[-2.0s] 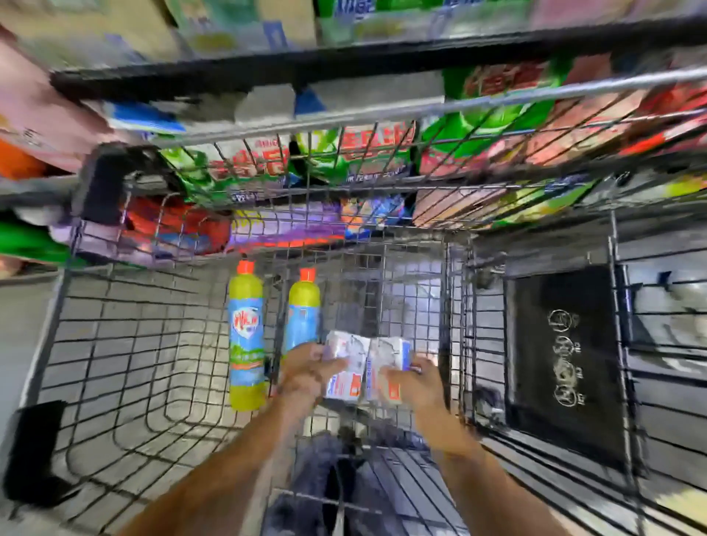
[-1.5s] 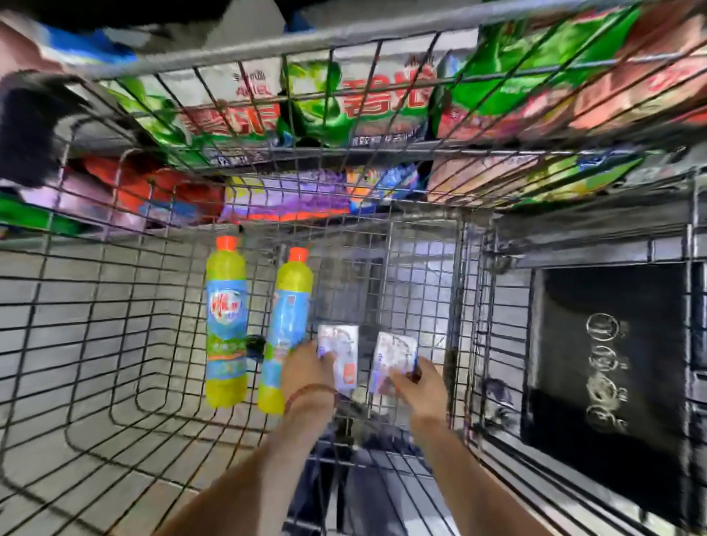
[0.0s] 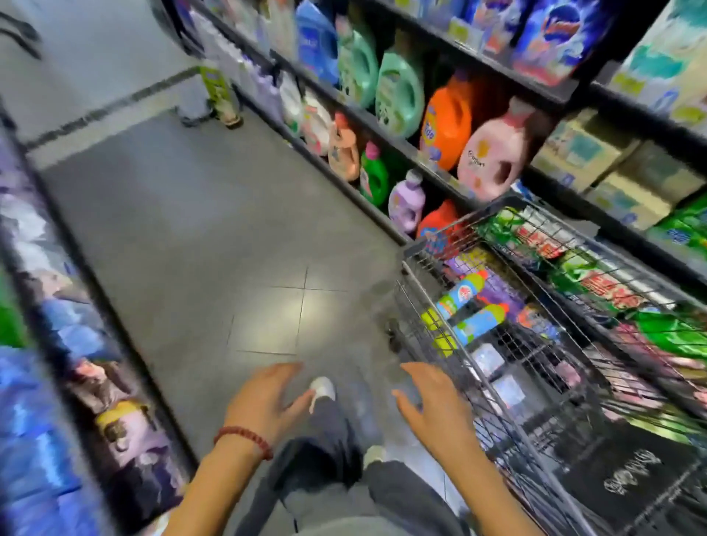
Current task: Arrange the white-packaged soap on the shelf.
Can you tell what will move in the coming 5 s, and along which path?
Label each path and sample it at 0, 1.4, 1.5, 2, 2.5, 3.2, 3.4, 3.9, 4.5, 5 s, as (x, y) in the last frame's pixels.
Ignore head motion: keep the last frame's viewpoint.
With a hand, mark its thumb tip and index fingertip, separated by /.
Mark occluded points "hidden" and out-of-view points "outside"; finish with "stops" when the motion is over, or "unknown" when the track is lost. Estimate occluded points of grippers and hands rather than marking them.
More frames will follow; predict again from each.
left hand: (321, 390)/(307, 363) (244, 87)/(246, 87) (251, 68)/(254, 68) outside outside outside outside outside outside outside
right hand: (394, 391)/(399, 378) (304, 81)/(315, 85) (310, 71)/(322, 75) outside outside outside outside outside outside outside

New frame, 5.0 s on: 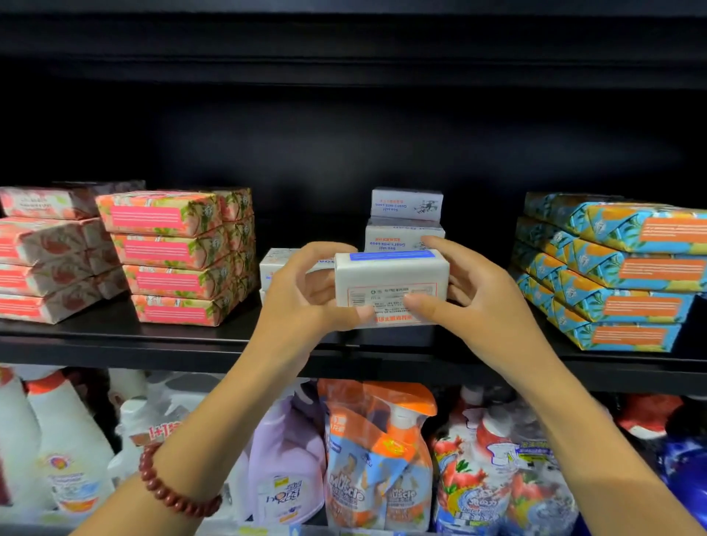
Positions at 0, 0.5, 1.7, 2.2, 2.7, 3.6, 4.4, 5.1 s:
white Goat Soap box: (391, 287) (378, 287) (303, 243) stops
white Goat Soap box: (404, 235) (404, 235) (404, 235) (398, 241) (376, 276) (365, 288) (356, 288) (301, 202)
left hand: (377, 321)/(360, 261) (357, 312)/(346, 260) (277, 242)/(281, 227) (351, 323)/(343, 329) (326, 243)/(339, 280) (331, 288)/(340, 252) (345, 325)/(328, 244) (313, 211)/(270, 183)
right hand: (403, 300)/(412, 237) (397, 296)/(410, 265) (357, 359)/(364, 334) (393, 272)/(404, 225) (394, 281)/(396, 257) (374, 292)/(382, 260) (368, 310)/(386, 261) (357, 371)/(369, 338)

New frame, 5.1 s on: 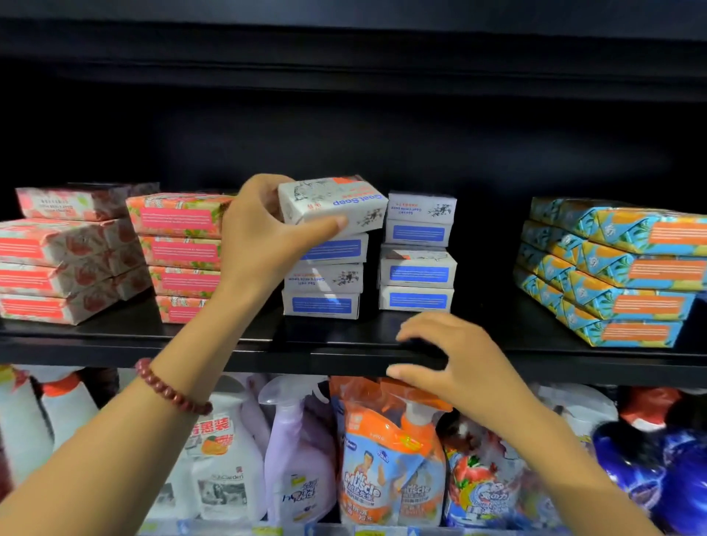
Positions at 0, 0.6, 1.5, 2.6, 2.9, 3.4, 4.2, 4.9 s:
white Goat Soap box: (418, 269) (418, 269) (425, 292) (414, 318) (402, 321) (372, 327) (319, 325) (330, 305)
left hand: (343, 214)/(299, 186) (312, 224)/(308, 208) (375, 268)/(379, 296) (404, 348)/(390, 295) (398, 361)/(375, 288) (379, 352)/(359, 300) (322, 342)/(314, 307) (320, 324)/(316, 295)
right hand: (384, 369)/(392, 337) (396, 368)/(394, 342) (441, 294)/(445, 270) (408, 341)/(427, 271) (409, 327)/(407, 290) (383, 332)/(404, 303) (384, 364)/(395, 337) (401, 326)/(404, 307)

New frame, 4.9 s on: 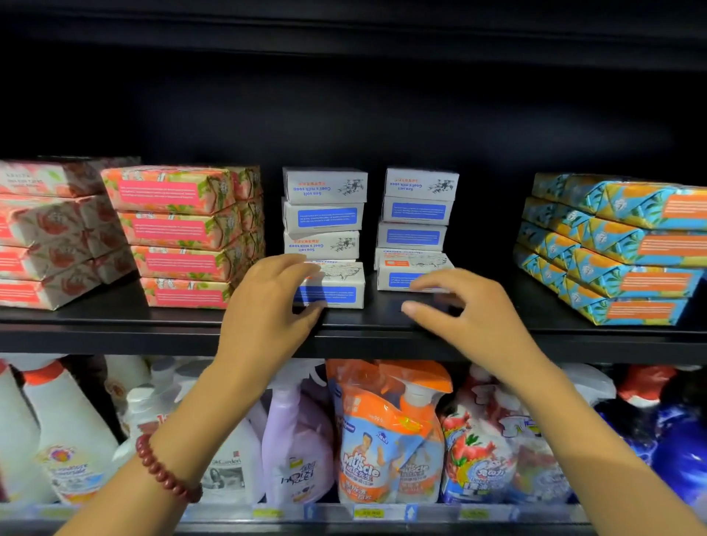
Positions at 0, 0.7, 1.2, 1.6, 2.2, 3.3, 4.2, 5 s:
white Goat Soap box: (414, 272) (428, 297) (412, 290) (412, 288) (409, 306) (333, 265) stops
left hand: (317, 306)/(313, 275) (394, 328)/(378, 327) (401, 280)/(397, 277) (400, 313)/(378, 271) (408, 345)/(392, 270) (338, 286)/(310, 245) (339, 280)/(325, 254) (426, 320)/(410, 315)
right hand: (403, 307)/(405, 288) (410, 314)/(423, 258) (397, 320)/(412, 240) (431, 302)/(433, 250) (410, 327)/(435, 242) (392, 359)/(409, 302) (413, 303)/(422, 272) (437, 205)/(440, 202)

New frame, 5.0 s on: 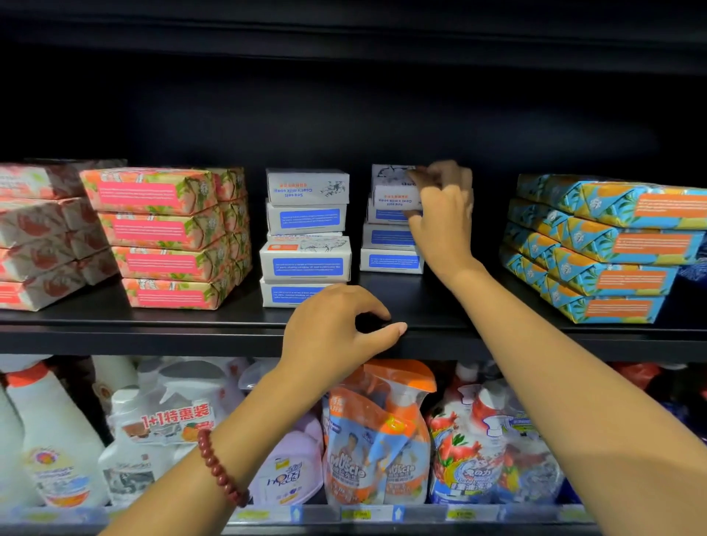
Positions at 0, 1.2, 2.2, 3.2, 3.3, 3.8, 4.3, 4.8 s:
white Goat Soap box: (402, 188) (391, 270) (385, 285) (309, 226) stops
left hand: (405, 318)/(390, 314) (364, 294)/(361, 247) (374, 337)/(349, 233) (307, 244)/(275, 202) (300, 242)/(275, 205) (333, 260)/(328, 243) (396, 321)/(386, 321) (384, 271)/(380, 297)
right hand: (420, 205)/(423, 202) (395, 284)/(404, 240) (397, 294)/(404, 257) (381, 347)/(383, 316) (382, 349)/(384, 320) (393, 281)/(403, 250) (395, 234)/(409, 215) (418, 233)/(430, 209)

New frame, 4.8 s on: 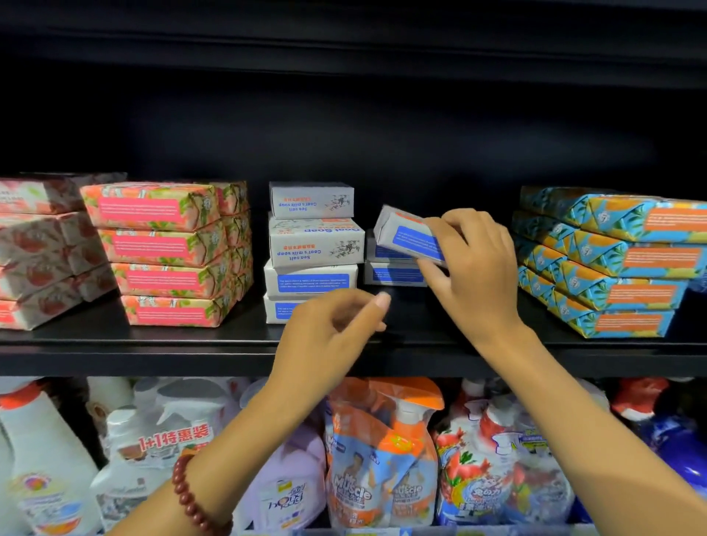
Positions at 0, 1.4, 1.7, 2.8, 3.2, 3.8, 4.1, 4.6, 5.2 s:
white Goat Soap box: (412, 236) (374, 303) (374, 301) (328, 204) (318, 211) stops
white Goat Soap box: (383, 252) (383, 252) (383, 252) (383, 252) (383, 252) (383, 252) (396, 247) (404, 256) (449, 325)
left hand: (394, 288)/(388, 314) (370, 352)/(354, 278) (366, 339)/(349, 268) (334, 226)/(283, 171) (313, 211)/(267, 173) (354, 318)/(341, 320) (401, 347)/(381, 336) (400, 349)/(381, 337) (394, 316)/(401, 330)
right hand: (425, 248)/(437, 223) (414, 308)/(409, 286) (376, 347)/(408, 231) (391, 343)/(397, 294) (382, 364)/(390, 335) (400, 289)/(410, 255) (390, 277)/(405, 239) (417, 268)/(413, 242) (440, 332)/(438, 303)

